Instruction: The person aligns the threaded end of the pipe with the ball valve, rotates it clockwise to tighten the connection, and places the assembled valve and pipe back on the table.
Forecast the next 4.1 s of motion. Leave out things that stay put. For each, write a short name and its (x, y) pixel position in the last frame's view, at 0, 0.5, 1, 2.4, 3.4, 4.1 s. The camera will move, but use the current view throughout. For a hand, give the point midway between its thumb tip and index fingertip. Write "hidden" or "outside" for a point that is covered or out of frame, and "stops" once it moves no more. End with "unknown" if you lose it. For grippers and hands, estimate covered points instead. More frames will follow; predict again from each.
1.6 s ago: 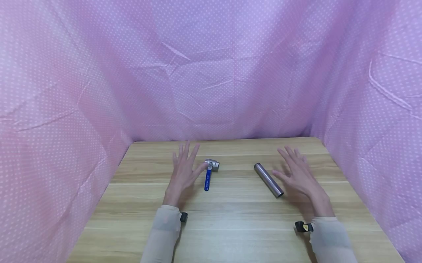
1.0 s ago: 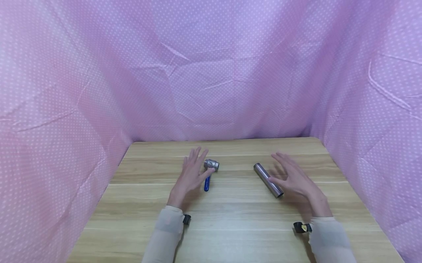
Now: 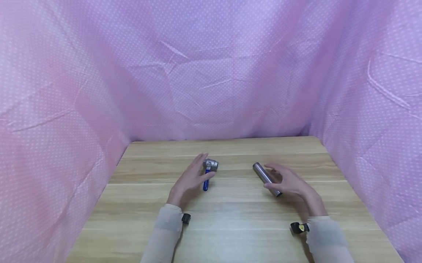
metal ball valve with blue handle: (210, 166) (210, 166) (209, 168) (207, 169) (211, 161) (213, 157)
threaded steel pipe: (268, 180) (268, 179) (266, 178) (267, 176) (265, 162) (264, 164)
left hand: (209, 164) (210, 165) (211, 169) (209, 170) (213, 161) (216, 156)
right hand: (265, 176) (264, 180) (265, 180) (269, 181) (267, 165) (265, 167)

